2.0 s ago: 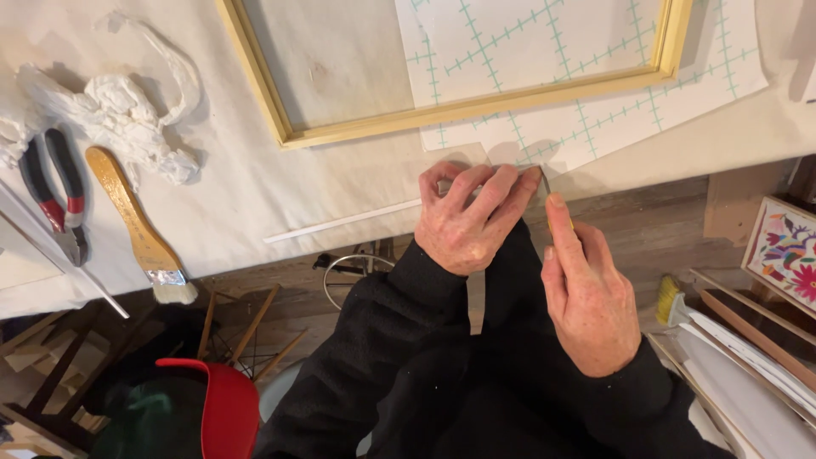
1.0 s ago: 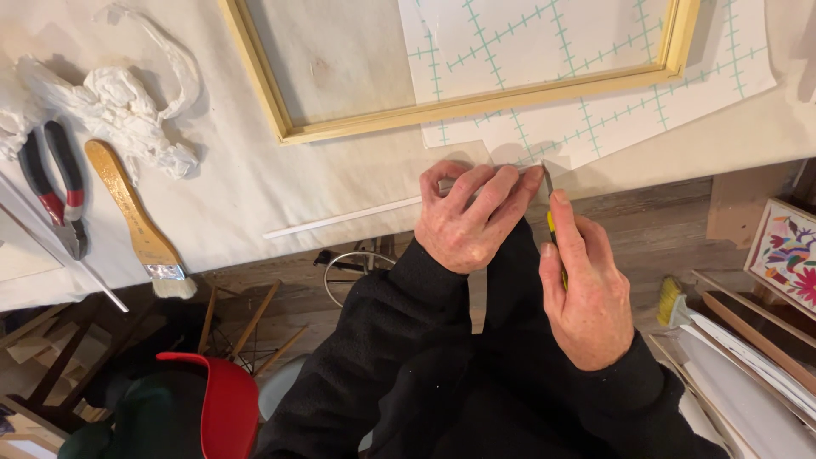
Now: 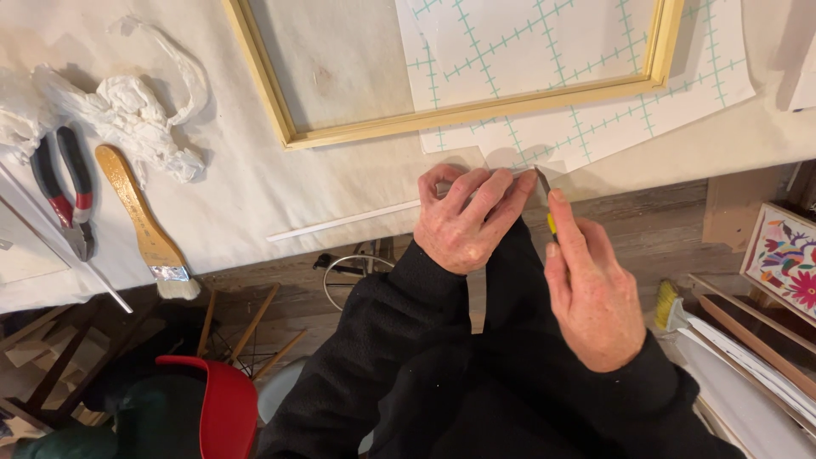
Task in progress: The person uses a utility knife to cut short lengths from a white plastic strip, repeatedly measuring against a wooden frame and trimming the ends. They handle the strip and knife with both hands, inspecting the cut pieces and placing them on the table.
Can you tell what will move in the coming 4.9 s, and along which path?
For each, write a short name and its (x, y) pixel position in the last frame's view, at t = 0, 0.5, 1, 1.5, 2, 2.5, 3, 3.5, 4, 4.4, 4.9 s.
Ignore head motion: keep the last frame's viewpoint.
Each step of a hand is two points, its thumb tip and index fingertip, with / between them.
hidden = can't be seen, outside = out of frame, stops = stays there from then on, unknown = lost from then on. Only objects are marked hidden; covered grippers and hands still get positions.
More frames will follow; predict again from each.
yellow and black utility knife: (555, 229) (613, 211) (583, 182) (514, 290) (420, 259) (571, 264) (648, 167) (632, 166) (605, 293) stops
short white plastic strip: (403, 205) (403, 206) (400, 220) outside outside outside (389, 428) (403, 406) (398, 367) (359, 417) outside
left hand: (513, 199)/(529, 173) (506, 197)/(521, 176) (503, 201)/(498, 193) outside outside outside (493, 394)/(491, 390) (525, 360)/(520, 347) (504, 372)/(499, 366) (401, 446)/(362, 426) outside
right hand: (549, 250)/(555, 193) (572, 210)/(617, 163) (551, 176)/(578, 143) (524, 289)/(521, 264) (422, 255)/(425, 236) (558, 258)/(571, 214) (637, 163)/(632, 107) (598, 167)/(582, 129) (555, 345)/(535, 313) (502, 367)/(494, 362) outside

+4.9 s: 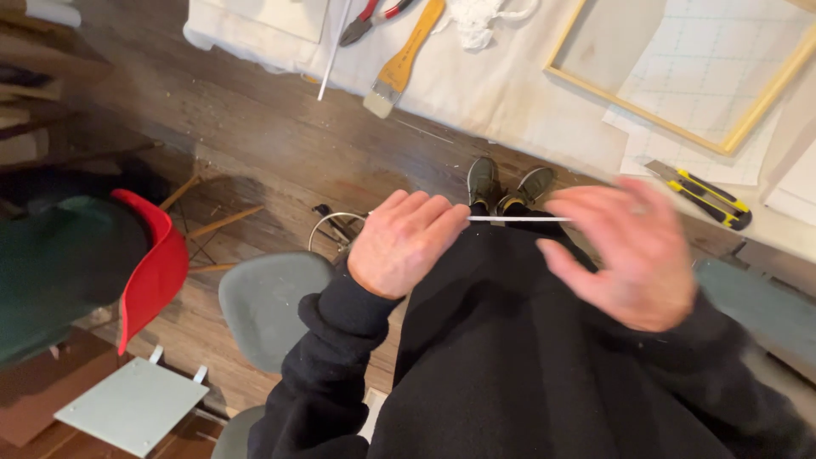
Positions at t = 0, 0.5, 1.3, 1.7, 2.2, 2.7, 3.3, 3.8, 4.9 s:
short white plastic strip: (497, 218) (559, 237) (552, 228) (622, 252) (631, 261) (640, 268) (635, 272) (597, 258) (462, 229)
left hand: (459, 231)/(458, 221) (474, 246)/(481, 232) (478, 228)/(474, 217) (494, 246)/(504, 214) (500, 239)/(505, 224) (501, 233)/(501, 218) (507, 232)/(511, 220) (463, 207)/(467, 199) (318, 181)/(316, 178)
right hand: (555, 241)/(567, 200) (520, 238)/(534, 232) (706, 259)/(726, 255) (564, 255)/(572, 237) (540, 256)/(550, 233) (541, 251)/(551, 231) (548, 253)/(559, 240) (581, 265)/(592, 252) (663, 295)/(671, 284)

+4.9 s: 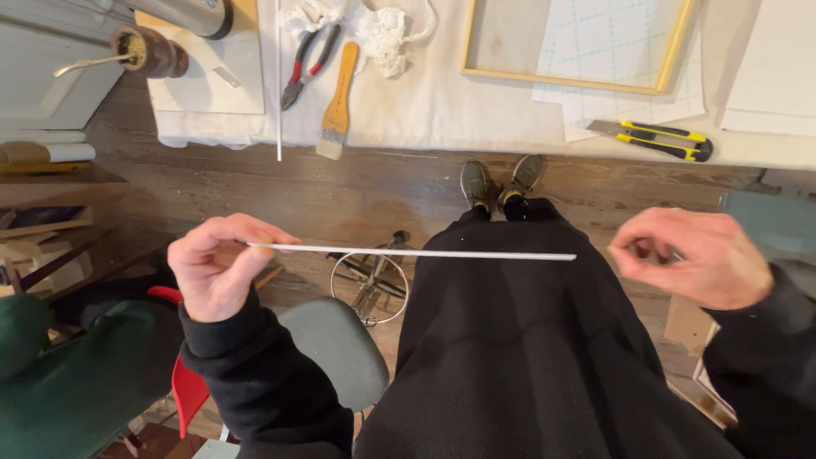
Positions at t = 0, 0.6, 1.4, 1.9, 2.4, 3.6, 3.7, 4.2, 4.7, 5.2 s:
short white plastic strip: (411, 252) (505, 247) (456, 236) (437, 241) (456, 254) (428, 253) (427, 253) (481, 260) (479, 249) (449, 241)
left hand: (266, 246)/(262, 244) (397, 258)/(393, 248) (322, 226)/(321, 219) (311, 231)/(312, 226) (402, 251)/(399, 243) (285, 243)/(282, 240) (284, 243)/(281, 239) (381, 246)/(381, 239) (341, 237)/(341, 233) (295, 225)/(292, 220)
right hand: (618, 262)/(620, 250) (423, 267)/(416, 253) (558, 256)/(557, 245) (625, 242)/(626, 228) (423, 266)/(420, 250) (635, 267)/(637, 251) (645, 255)/(650, 242) (436, 274)/(437, 247) (522, 266)/(521, 253) (605, 271)/(608, 257)

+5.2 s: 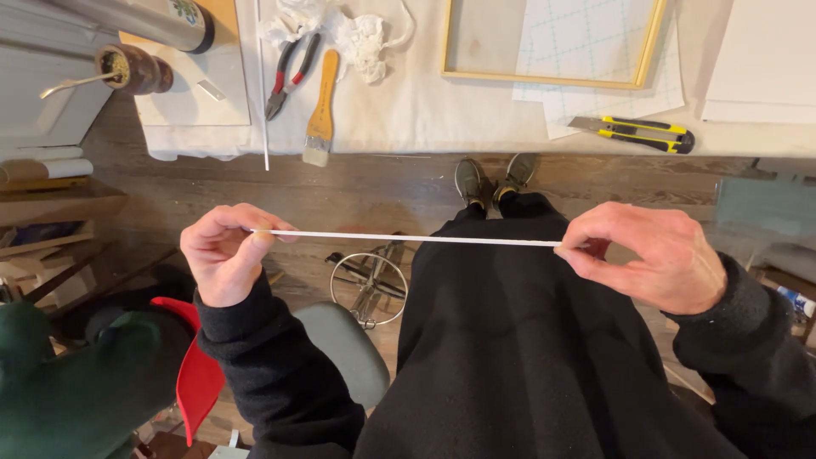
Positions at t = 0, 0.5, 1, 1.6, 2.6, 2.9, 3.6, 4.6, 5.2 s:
short white plastic strip: (418, 237) (415, 241) (431, 235) (467, 229) (504, 225) (490, 223) (359, 266) (505, 225) (515, 223)
left hand: (267, 233)/(264, 228) (255, 237)/(253, 235) (268, 242)/(262, 236) (390, 250)/(390, 238) (404, 255)/(398, 245) (367, 246)/(357, 240) (210, 300)/(206, 296) (465, 263)/(460, 211) (288, 208)/(314, 204)
right hand: (573, 254)/(574, 241) (581, 255)/(597, 242) (590, 239)/(598, 220) (421, 256)/(417, 228) (437, 250)/(440, 237) (499, 227)/(508, 218) (609, 190)/(614, 185) (485, 233)/(481, 217) (500, 231)/(499, 213)

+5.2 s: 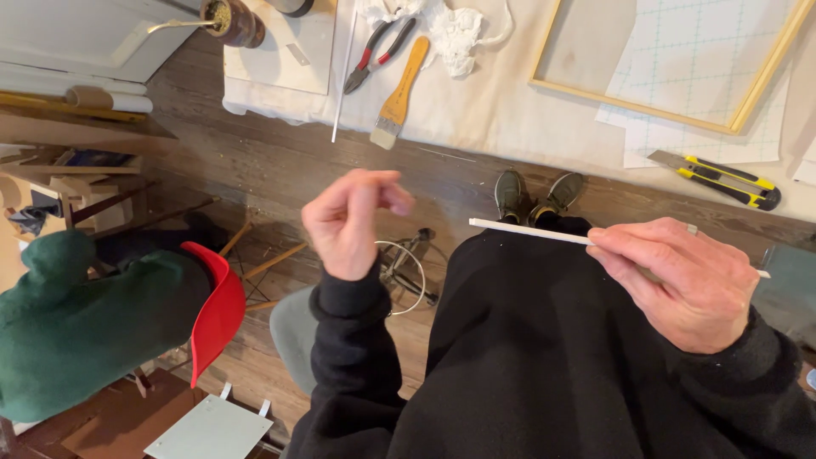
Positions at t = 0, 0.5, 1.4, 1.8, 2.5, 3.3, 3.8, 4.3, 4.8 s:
short white plastic strip: (617, 246) (627, 249) (607, 232) (654, 130) (630, 121) (636, 131) (638, 132) (627, 139) (627, 139)
left hand: (378, 181)/(405, 182) (526, 249)/(543, 217) (537, 211)/(541, 200) (577, 119)/(593, 101) (554, 116)/(555, 103) (557, 114)/(565, 100) (559, 110)/(561, 103) (591, 156)/(582, 153) (600, 137)/(584, 145)
right hand: (596, 250)/(602, 232) (579, 257)/(581, 235) (683, 269)/(683, 250) (739, 159)/(741, 152) (722, 138)/(724, 132) (734, 162)/(749, 140) (732, 160)/(736, 152) (739, 43)/(756, 18) (718, 9)/outside

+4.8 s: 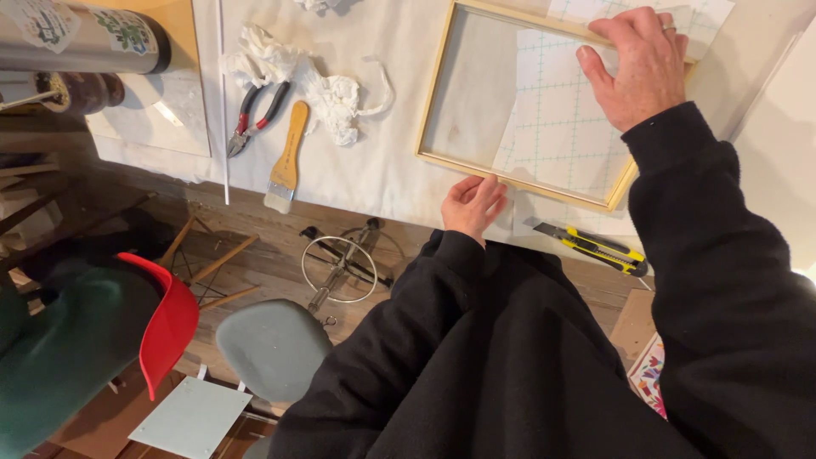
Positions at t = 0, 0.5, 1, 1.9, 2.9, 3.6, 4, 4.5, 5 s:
wooden picture frame: (548, 106) (547, 106) (542, 98) (558, 122) (545, 125) (551, 125) (535, 128) (536, 128) (523, 130)
left hand: (491, 179)/(482, 179) (488, 171)/(479, 179) (457, 147)/(450, 150) (586, 36)/(581, 37) (582, 45)/(580, 52) (580, 59)/(577, 59) (564, 63)/(559, 65) (560, 65)/(559, 62) (415, 70)/(407, 53)
right hand: (590, 60)/(599, 44) (597, 53)/(597, 44) (640, 72)/(641, 65) (525, 220)/(522, 203) (535, 204)/(512, 197) (534, 224)/(508, 218) stops

